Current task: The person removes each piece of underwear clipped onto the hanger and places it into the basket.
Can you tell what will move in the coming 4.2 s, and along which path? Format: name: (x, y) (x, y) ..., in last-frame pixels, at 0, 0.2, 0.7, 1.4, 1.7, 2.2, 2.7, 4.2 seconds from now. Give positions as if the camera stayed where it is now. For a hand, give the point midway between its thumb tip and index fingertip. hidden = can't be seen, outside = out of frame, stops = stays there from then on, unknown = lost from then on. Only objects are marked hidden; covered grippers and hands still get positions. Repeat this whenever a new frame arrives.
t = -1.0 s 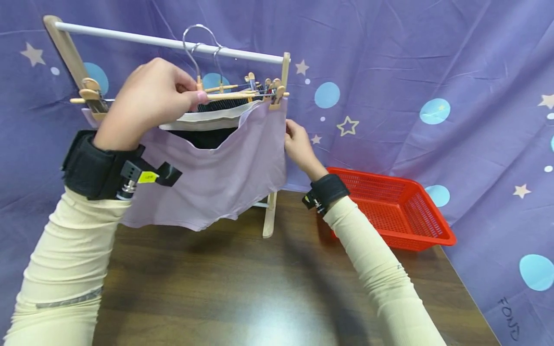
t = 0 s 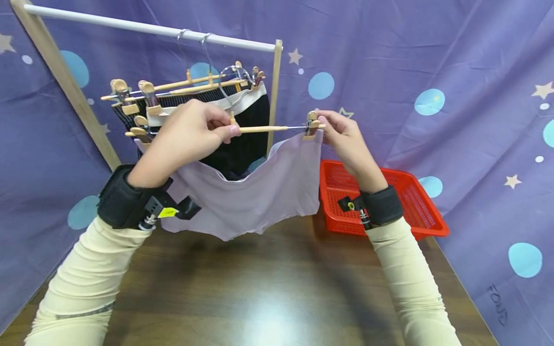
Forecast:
lavender underwear: (242, 202) (250, 212) (257, 233) (267, 240) (268, 239) stops
wooden clip hanger: (233, 130) (245, 143) (259, 173) (262, 187) stops
left hand: (233, 132) (242, 145) (251, 175) (254, 190) stops
right hand: (308, 117) (317, 122) (315, 151) (311, 175) (308, 179) (303, 182) (300, 183) (302, 178)

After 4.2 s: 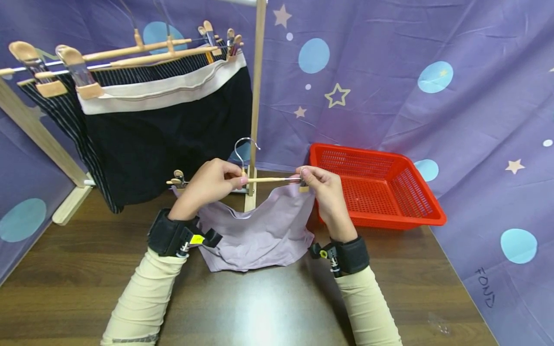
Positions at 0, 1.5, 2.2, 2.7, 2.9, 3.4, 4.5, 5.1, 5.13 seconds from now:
lavender underwear: (255, 239) (256, 239) (257, 239) (257, 240) (255, 243) (255, 243) (253, 244) (258, 250) (258, 251)
wooden clip hanger: (245, 180) (247, 182) (249, 181) (249, 182) (251, 181) (251, 181) (257, 186) (259, 210) (260, 212)
left hand: (238, 183) (240, 185) (241, 184) (243, 183) (245, 183) (246, 183) (247, 189) (251, 214) (252, 216)

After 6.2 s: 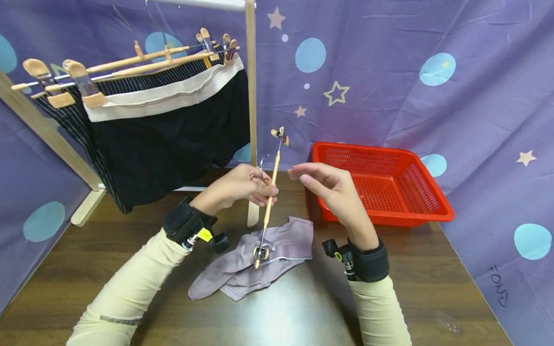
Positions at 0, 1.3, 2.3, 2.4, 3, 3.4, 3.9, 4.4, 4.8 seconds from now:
lavender underwear: (254, 263) (230, 264) (227, 265) stops
left hand: (269, 192) (260, 201) (263, 201) stops
right hand: (290, 175) (244, 255) (238, 259) (238, 259) (236, 256) (237, 254) stops

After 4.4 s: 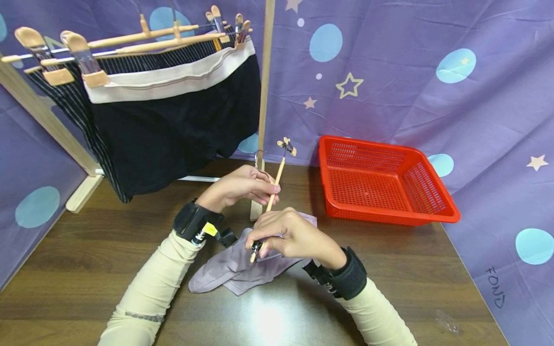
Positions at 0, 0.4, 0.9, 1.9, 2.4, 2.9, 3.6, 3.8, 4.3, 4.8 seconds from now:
left hand: (271, 192) (272, 193) (273, 192) (274, 189) (274, 190) (275, 191) (268, 185) (268, 183) stops
right hand: (245, 249) (245, 248) (246, 247) (241, 252) (242, 254) (244, 252) (271, 206) (260, 219) (245, 250) (246, 250)

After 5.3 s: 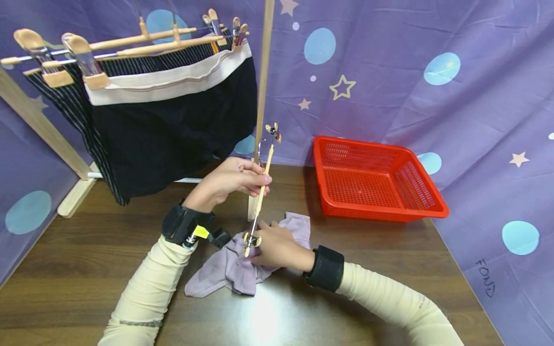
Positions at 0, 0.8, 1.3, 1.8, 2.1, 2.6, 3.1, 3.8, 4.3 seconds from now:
lavender underwear: (241, 263) (243, 267) (256, 264) (294, 213) (330, 171) (382, 130) (399, 132) (391, 159) (382, 174)
right hand: (245, 255) (247, 251) (258, 239) (297, 185) (336, 142) (387, 102) (406, 111) (399, 140) (392, 156)

